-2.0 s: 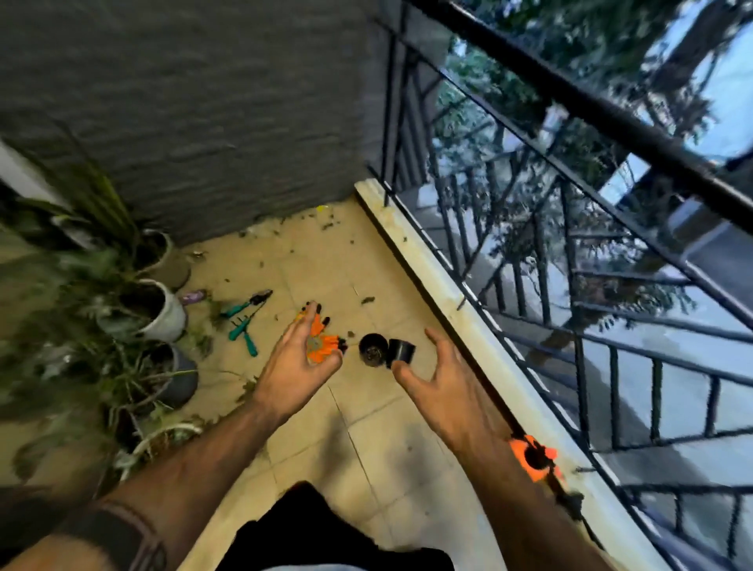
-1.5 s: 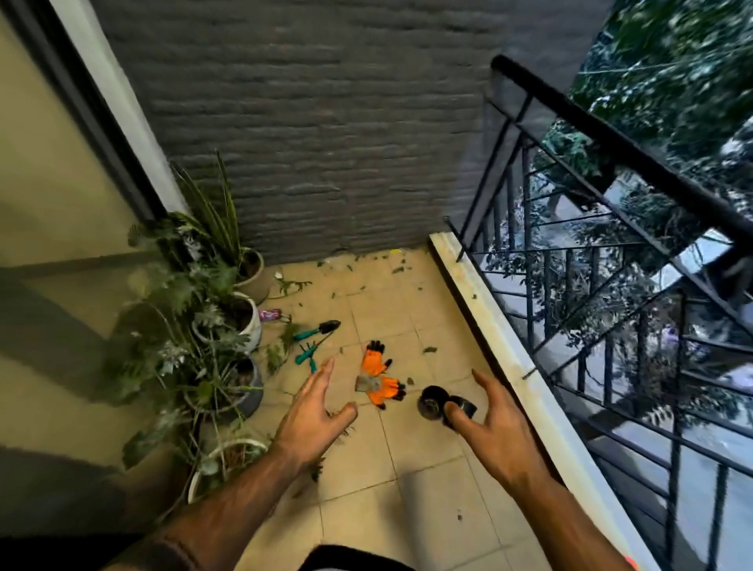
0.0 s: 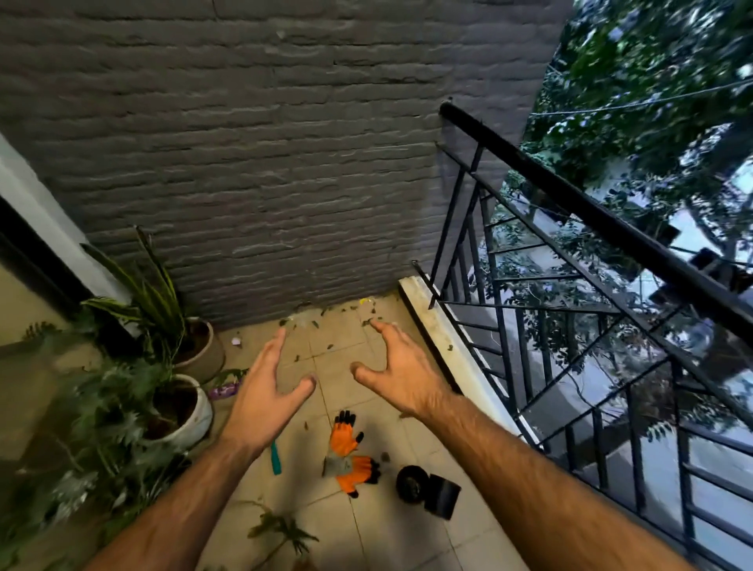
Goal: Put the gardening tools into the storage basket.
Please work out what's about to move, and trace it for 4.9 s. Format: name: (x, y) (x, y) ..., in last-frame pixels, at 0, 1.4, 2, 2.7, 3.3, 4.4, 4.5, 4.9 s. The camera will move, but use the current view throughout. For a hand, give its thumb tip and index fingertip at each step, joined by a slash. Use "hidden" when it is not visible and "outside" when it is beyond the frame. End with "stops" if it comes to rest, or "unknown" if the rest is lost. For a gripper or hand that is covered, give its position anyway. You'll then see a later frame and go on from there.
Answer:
teal-handled weeder: (273, 428) (273, 428) (273, 428) (275, 428) (300, 416) (309, 413) stops
teal-handled three-prong cultivator: (275, 457) (275, 457) (275, 457) (275, 457) (275, 457) (273, 402) (273, 404) (275, 412)
left hand: (313, 375)/(280, 325) (281, 359)/(257, 343) (286, 422)/(272, 409) (269, 439)/(263, 431) (292, 425)/(292, 427) (271, 408)/(265, 401) (272, 410)/(265, 401) (275, 417)/(272, 413)
right hand: (354, 363)/(374, 317) (309, 329)/(307, 309) (308, 405)/(308, 386) (296, 429)/(295, 422) (292, 417)/(291, 420) (303, 413)/(304, 417) stops

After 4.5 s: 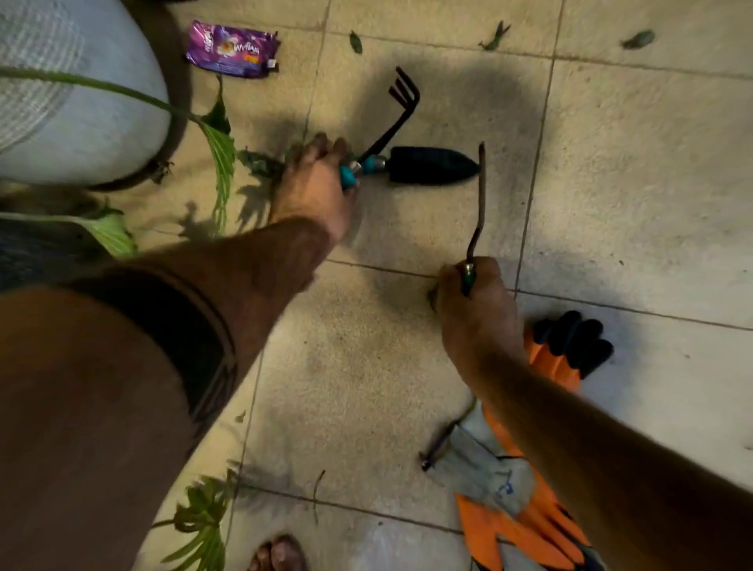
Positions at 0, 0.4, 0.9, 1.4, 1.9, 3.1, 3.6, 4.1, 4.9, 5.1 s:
teal-handled weeder: (469, 266) (480, 258) (692, 64) hidden hidden hidden hidden hidden hidden hidden
teal-handled trowel: (388, 165) (385, 177) (442, 76) hidden hidden hidden hidden hidden hidden hidden
teal-handled three-prong cultivator: (359, 165) (358, 196) (394, 116) hidden hidden hidden hidden hidden hidden hidden
left hand: (349, 182)/(338, 141) (350, 215)/(346, 192) (425, 134)/(390, 129) unknown
right hand: (449, 261)/(448, 270) (454, 253)/(449, 263) (571, 100)/(553, 129) unknown

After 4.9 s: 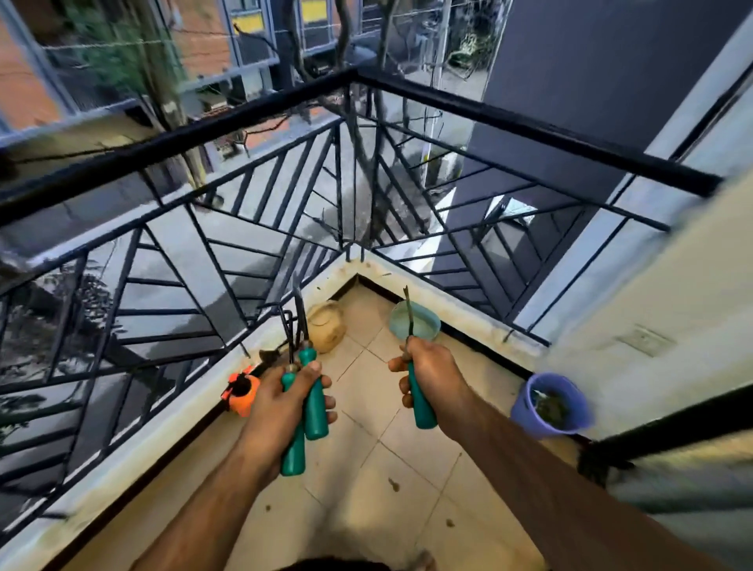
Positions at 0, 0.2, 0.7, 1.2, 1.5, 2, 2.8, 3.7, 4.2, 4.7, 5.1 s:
teal-handled weeder: (413, 359) (476, 328) (495, 292) (564, 263) (582, 245) (522, 229) (446, 300) (425, 326) (421, 332) (422, 335) (431, 341)
teal-handled trowel: (307, 352) (363, 320) (422, 280) (471, 268) (495, 263) (461, 249) (420, 311) (404, 323) stops
teal-handled three-prong cultivator: (291, 377) (344, 343) (401, 293) (452, 282) (476, 280) (449, 264) (415, 319) (399, 328) stops
left hand: (316, 364)/(317, 366) (371, 333)/(368, 338) (430, 291)/(421, 296) (473, 269)/(466, 286) (498, 265)/(487, 281) (464, 250)/(458, 267) (420, 312)/(419, 318) (404, 323)/(403, 326) stops
right hand: (408, 346)/(399, 352) (454, 329)/(445, 332) (491, 301)/(482, 303) (540, 277)/(528, 291) (545, 269)/(540, 276) (501, 264)/(501, 266) (437, 306)/(441, 307) (419, 322)/(419, 321) (417, 331)/(420, 331) (418, 330)/(419, 325) (407, 321)/(403, 325)

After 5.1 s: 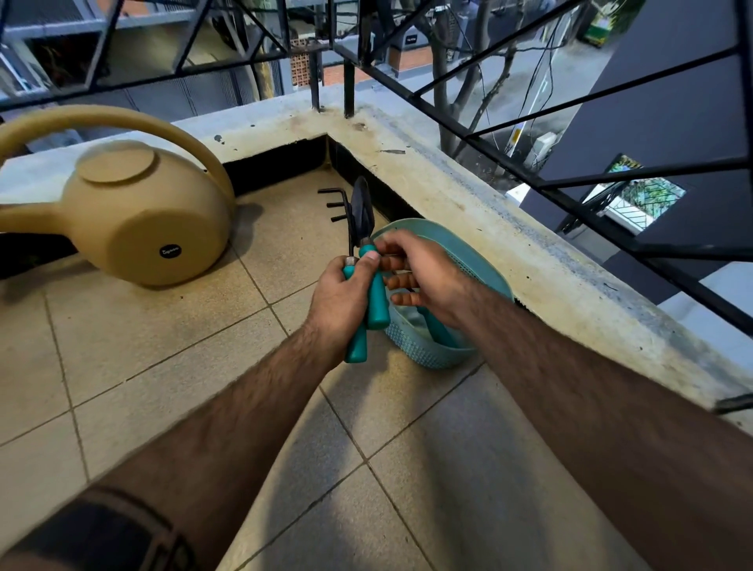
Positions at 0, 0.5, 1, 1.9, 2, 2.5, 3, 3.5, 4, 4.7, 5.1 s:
teal-handled trowel: (368, 247) (440, 239) (433, 288) (436, 307) stops
teal-handled three-prong cultivator: (351, 265) (349, 253) (356, 266) (360, 251) (363, 249) (447, 272) (438, 294) (443, 297) hidden hidden hidden
left hand: (373, 249)/(373, 259) (375, 242)/(374, 250) (355, 261)/(375, 254) (377, 246)/(368, 232) (380, 246)/(371, 231) (364, 276)/(361, 261) (369, 283)/(371, 267) (366, 283)/(364, 260) (348, 268)/(323, 217) (222, 216)/(175, 94) unknown
right hand: (384, 240)/(370, 253) (434, 245)/(440, 250) (440, 307)/(443, 291) (366, 282)/(362, 251) (367, 285)/(366, 247) (449, 295)/(457, 270) (450, 315)/(449, 299) (456, 307)/(446, 282) (382, 252)/(402, 231) (328, 170)/(381, 103) unknown

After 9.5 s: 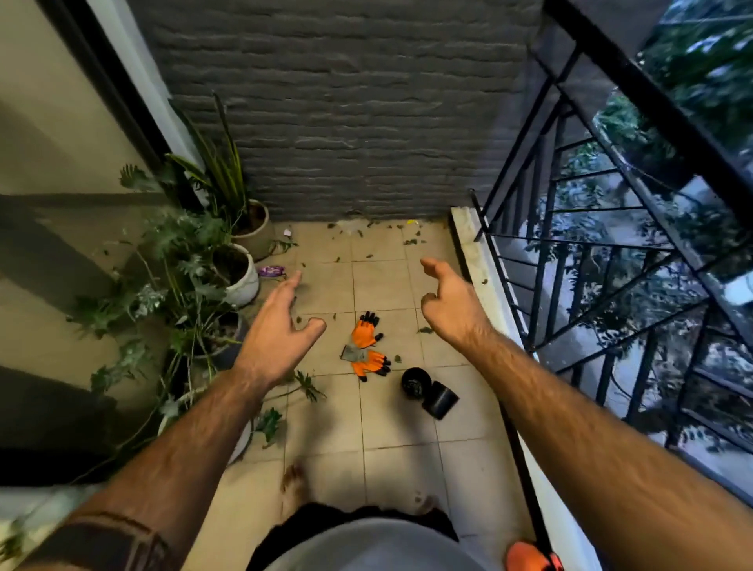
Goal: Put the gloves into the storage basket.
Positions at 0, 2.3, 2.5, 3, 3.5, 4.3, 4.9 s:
orange and grey glove: (367, 361) (367, 359) (367, 360) (374, 357) (376, 360) (384, 297) (395, 244)
orange and grey glove: (364, 333) (364, 333) (364, 333) (364, 337) (361, 337) (345, 307) (364, 248)
left hand: (320, 320)/(296, 270) (353, 355)/(350, 351) (358, 359)/(354, 359) (364, 351)/(361, 344) (358, 343)/(356, 341) (351, 293)/(354, 291) (359, 224)/(381, 238)
right hand: (434, 303)/(426, 257) (360, 364)/(356, 375) (359, 361)/(349, 375) (363, 361)/(369, 363) (367, 359)/(372, 361) (372, 298)/(379, 289) (381, 248)/(381, 232)

